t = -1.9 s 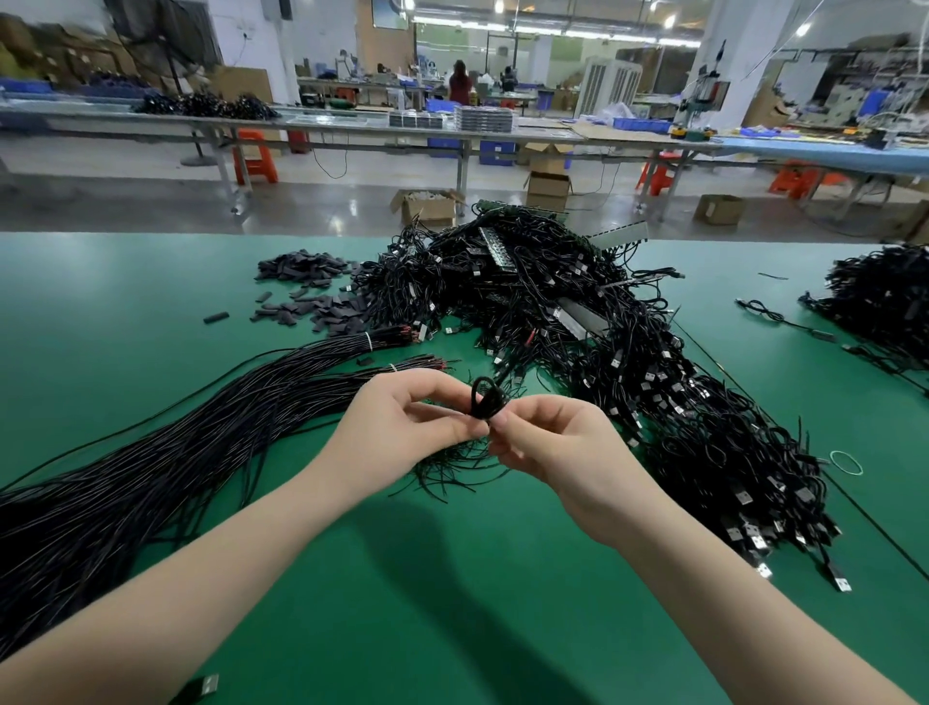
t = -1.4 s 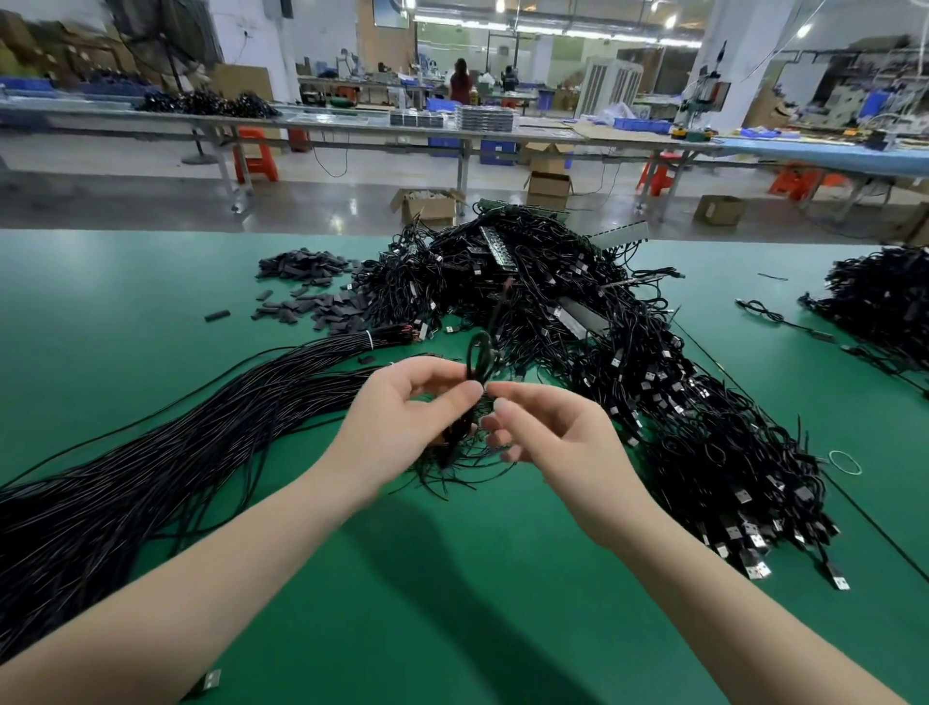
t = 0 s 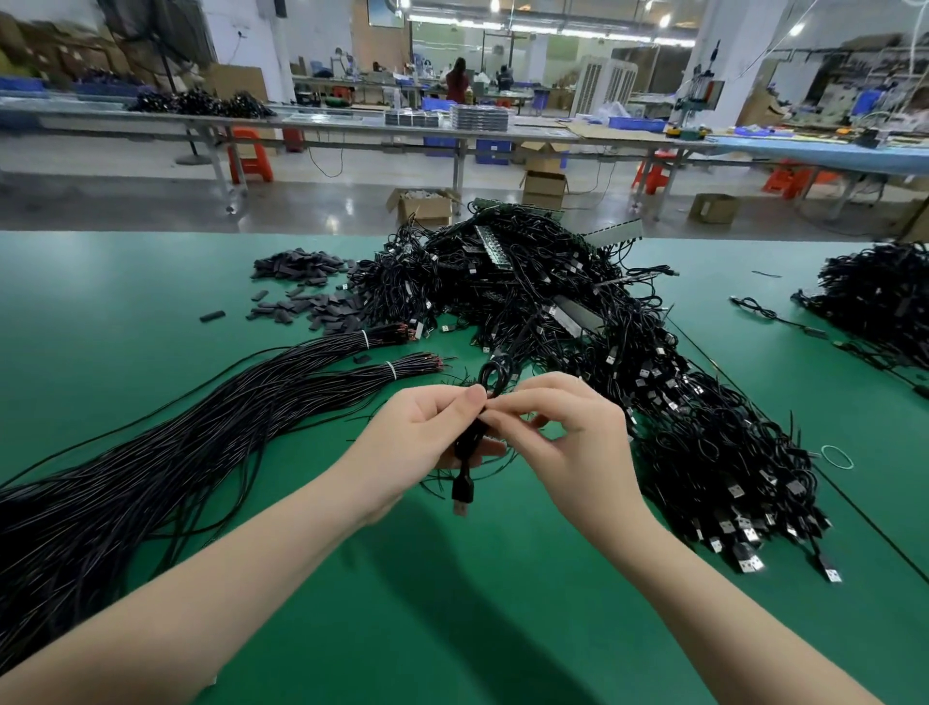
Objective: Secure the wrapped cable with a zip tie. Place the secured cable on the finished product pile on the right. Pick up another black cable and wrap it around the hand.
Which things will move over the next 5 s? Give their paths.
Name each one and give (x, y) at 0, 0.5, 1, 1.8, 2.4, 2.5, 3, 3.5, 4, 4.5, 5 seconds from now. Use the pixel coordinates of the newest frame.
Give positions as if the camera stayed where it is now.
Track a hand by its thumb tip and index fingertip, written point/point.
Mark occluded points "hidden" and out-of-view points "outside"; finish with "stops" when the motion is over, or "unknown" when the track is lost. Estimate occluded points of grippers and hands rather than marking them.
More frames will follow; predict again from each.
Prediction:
black USB cable: (476, 422) (493, 427) (745, 392) hidden hidden hidden hidden hidden hidden hidden hidden
black USB cable: hidden hidden hidden (230, 397) (182, 238) (199, 225) (470, 294) (568, 447) (483, 415) (459, 429) (487, 435)
thin black twist tie: (483, 407) (499, 417) hidden hidden hidden hidden hidden hidden hidden hidden hidden
left hand: (486, 388)/(510, 422) (503, 392)/(521, 435) (315, 420)/(309, 386) (226, 399)/(225, 407) (144, 240)/(149, 246) (163, 225)/(166, 228) (396, 359)/(417, 375) (390, 379)/(389, 373) (484, 330)/(503, 350) (485, 347)/(518, 374) (507, 405)/(526, 451)
right hand: (488, 411)/(487, 408) (498, 425)/(493, 414) (754, 401)/(763, 424) (533, 508)/(542, 487) (539, 510)/(544, 492) (541, 498)/(546, 475) (560, 231)/(558, 216) (730, 523)/(733, 524) (476, 451)/(473, 438) (464, 478)/(434, 477) (516, 399)/(514, 447)

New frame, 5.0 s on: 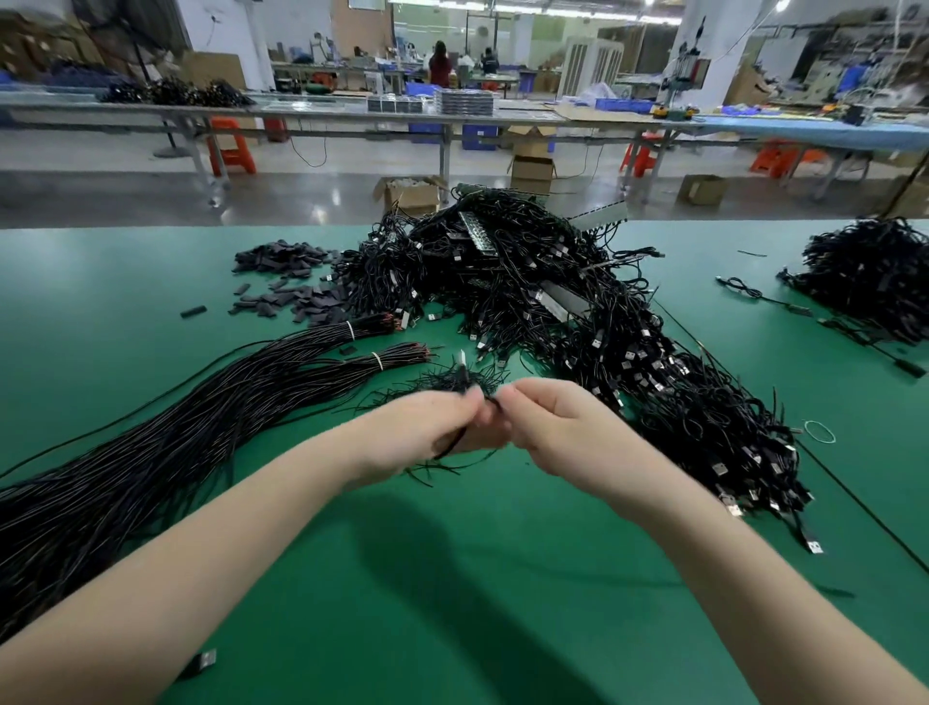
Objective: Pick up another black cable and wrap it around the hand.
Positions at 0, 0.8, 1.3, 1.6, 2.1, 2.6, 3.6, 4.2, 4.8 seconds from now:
black USB cable: (467, 422) (462, 377) (455, 387) (445, 387) (473, 412) (493, 431) (475, 518) (451, 467) (419, 426)
left hand: (487, 391)/(507, 436) (462, 295)/(528, 315) (449, 337)/(504, 356) (454, 327)/(467, 371) (486, 377)/(502, 403) (465, 448)/(435, 367) (471, 527)/(463, 484) (453, 479)/(434, 471) (422, 422)/(410, 454)
right hand: (496, 384)/(494, 432) (466, 448)/(445, 474) (476, 400)/(463, 439) (477, 438)/(475, 484) (456, 436)/(478, 451) (487, 452)/(479, 471) (458, 494)/(461, 531) (449, 457)/(457, 470) (475, 435)/(471, 420)

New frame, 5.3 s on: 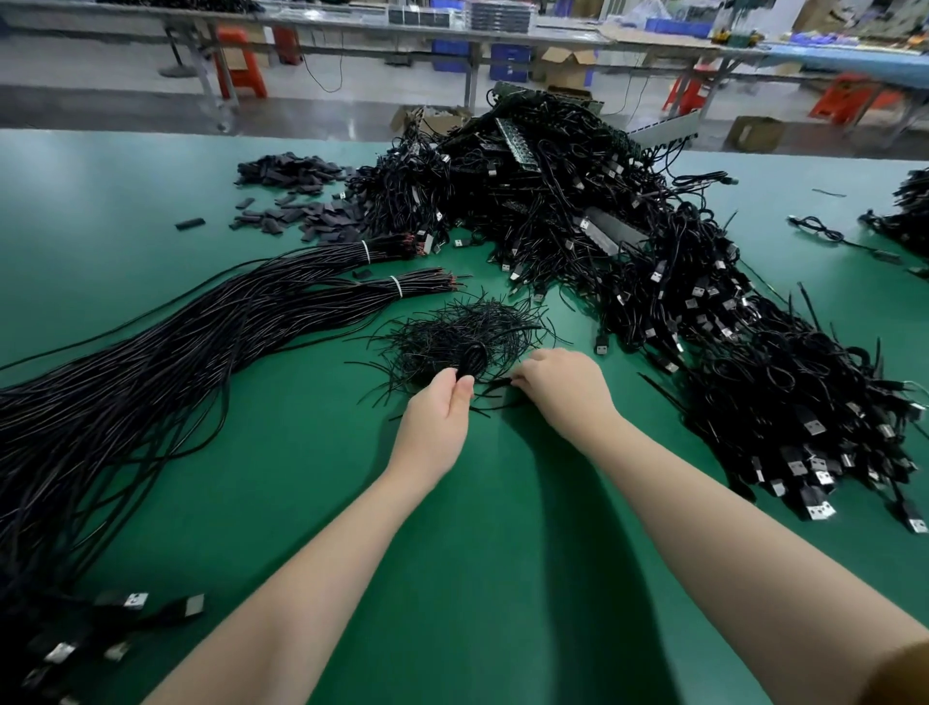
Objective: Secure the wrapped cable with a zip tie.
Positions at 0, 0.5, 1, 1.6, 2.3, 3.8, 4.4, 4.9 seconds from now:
black USB cable: (463, 369) (471, 370) (496, 382) (510, 409) (506, 381) (508, 385) (508, 390) (504, 399)
thin black twist tie: (505, 381) (528, 380) (509, 402) (509, 407) (505, 393) (511, 394) (521, 393) (513, 398)
left hand: (467, 373)/(454, 407) (471, 377)/(452, 413) (489, 389)/(470, 417) (497, 409)/(487, 416) (494, 382)/(505, 396) (505, 383)/(515, 384) (520, 380)/(522, 405) (510, 388)/(494, 420)
right hand: (508, 369)/(508, 366) (542, 381)/(537, 379) (527, 400)/(528, 404) (515, 398)/(517, 404) (509, 394)/(507, 405) (517, 399)/(513, 395) (517, 399)/(518, 409) (510, 406)/(511, 411)

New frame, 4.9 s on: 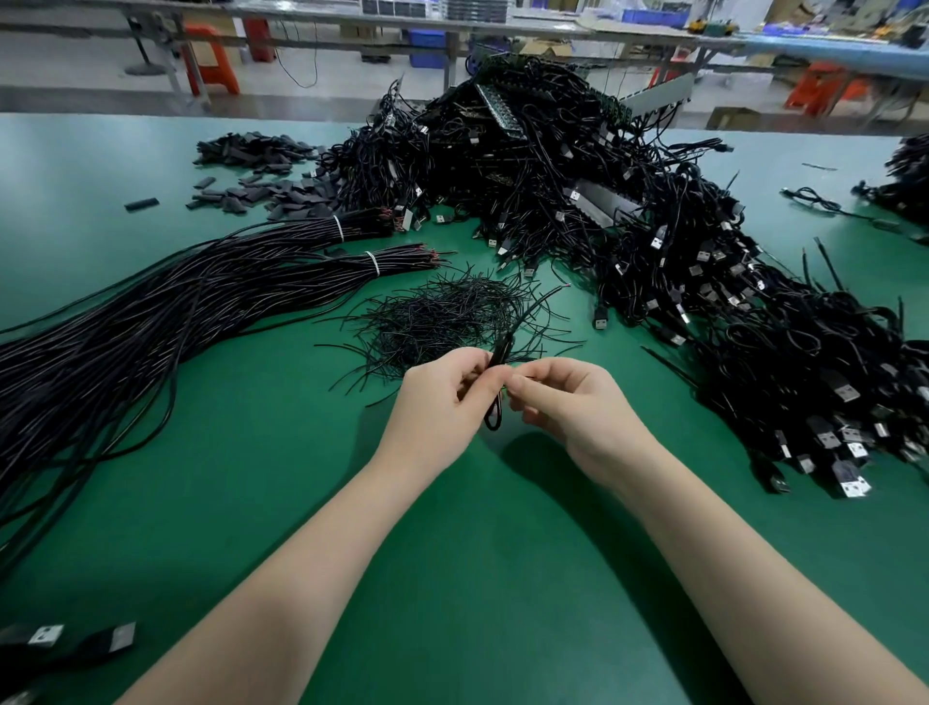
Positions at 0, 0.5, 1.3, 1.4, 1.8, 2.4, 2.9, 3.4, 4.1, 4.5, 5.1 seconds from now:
black USB cable: (498, 375) (504, 382) (495, 383) (497, 384) (500, 372) (484, 390) (487, 382) (487, 388) (482, 379) (489, 377) (486, 390)
thin black twist tie: (508, 374) (518, 373) (507, 376) (509, 377) (509, 370) (508, 372) (502, 366) (504, 373) (498, 356) stops
left hand: (503, 362)/(486, 399) (520, 375)/(522, 361) (506, 380)/(516, 369) (508, 378)/(519, 370) (500, 364)/(509, 383) (495, 358)/(509, 366) (497, 368)/(511, 370) (501, 362)/(511, 377) (492, 360)/(502, 357) (496, 366)/(508, 358) (488, 354)/(495, 363)
right hand: (505, 383)/(505, 389) (514, 375)/(518, 375) (511, 377)/(502, 381) (510, 380)/(502, 384) (513, 375)/(516, 381) (515, 367)/(515, 377) (499, 364)/(503, 387) (515, 370)/(514, 380) (494, 352)/(495, 371) (497, 359)/(500, 378) (517, 356)/(515, 343)

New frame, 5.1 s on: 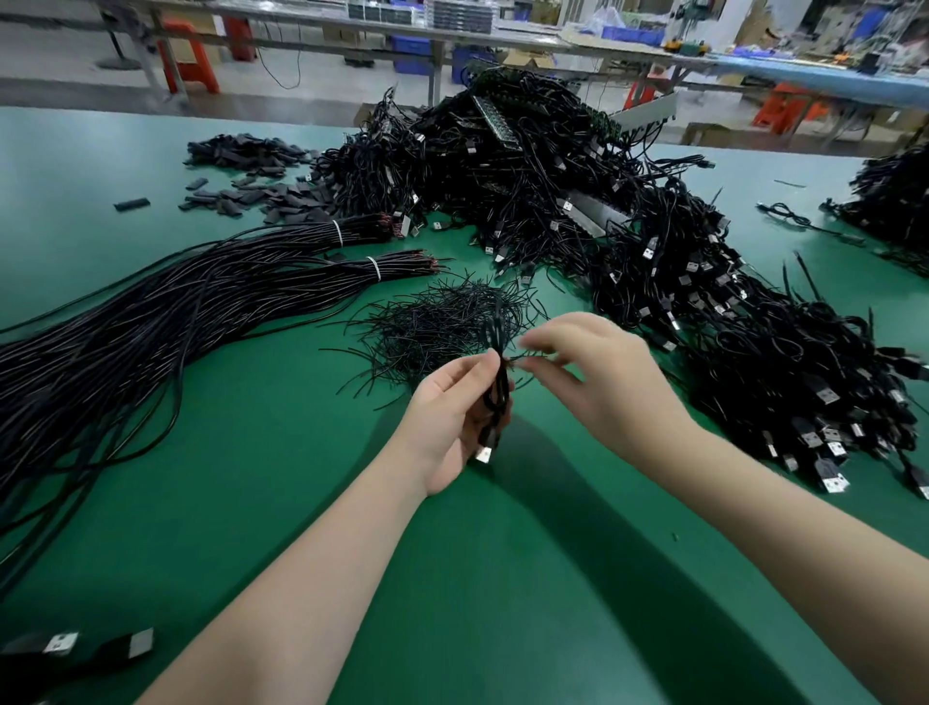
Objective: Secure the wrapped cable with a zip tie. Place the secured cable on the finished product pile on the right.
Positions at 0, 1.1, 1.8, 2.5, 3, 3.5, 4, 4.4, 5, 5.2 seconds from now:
black USB cable: (496, 392) (495, 379) (495, 394) (512, 378) (509, 390) (510, 386) (546, 370) hidden hidden hidden
left hand: (499, 358)/(504, 366) (502, 362)/(499, 364) (510, 360)/(513, 386) (514, 376)/(514, 364) (505, 359)/(526, 373) (503, 363)/(524, 369) (501, 355)/(515, 364) (500, 362)/(509, 359) (345, 267)/(353, 254) (251, 299)/(229, 279)
right hand: (526, 360)/(524, 348) (531, 350)/(527, 376) (545, 371)/(529, 382) (522, 365)/(522, 381) (533, 380)/(518, 369) (512, 375)/(519, 346) (529, 360)/(520, 353) (796, 316)/(830, 309) (539, 378)/(547, 355) (543, 385)/(544, 372)

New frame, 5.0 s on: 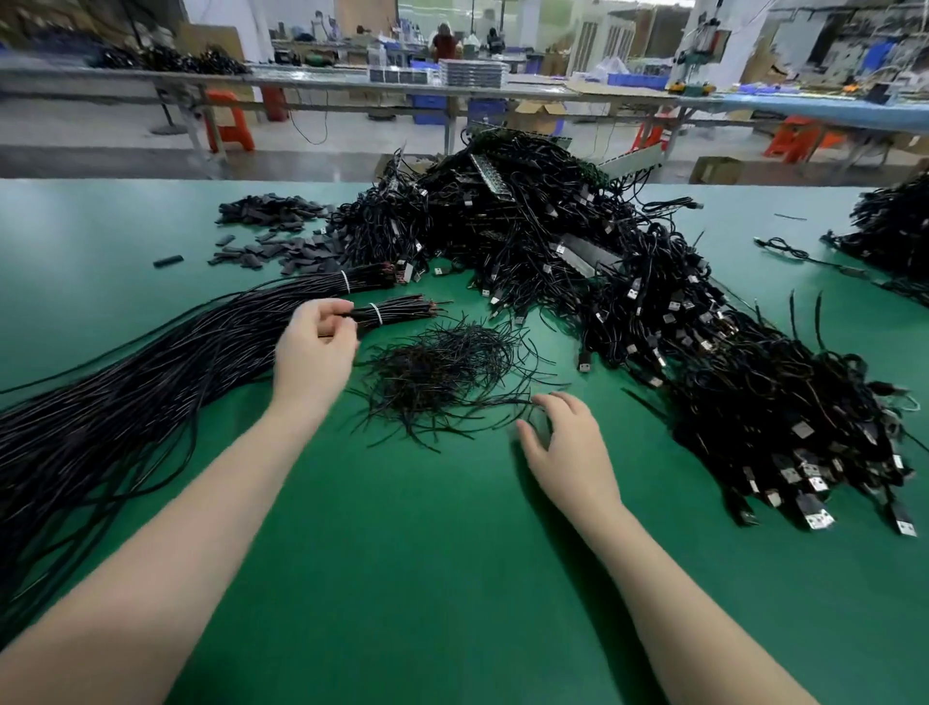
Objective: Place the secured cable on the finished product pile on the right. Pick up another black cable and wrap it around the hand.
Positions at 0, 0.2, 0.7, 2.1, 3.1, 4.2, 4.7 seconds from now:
black USB cable: hidden hidden (215, 267) (435, 349) (470, 405) (464, 330) (462, 339)
left hand: (342, 318)/(350, 305) (262, 346)/(245, 327) (189, 266)/(183, 274) (409, 310)/(409, 285) (514, 363)/(531, 437) (462, 256)/(526, 272) (469, 292)/(508, 315)
right hand: (522, 416)/(532, 393) (528, 422)/(530, 409) (529, 421)/(529, 410) (548, 449)/(555, 398) (503, 387)/(532, 424) (480, 384)/(455, 421) (508, 336)/(474, 353)

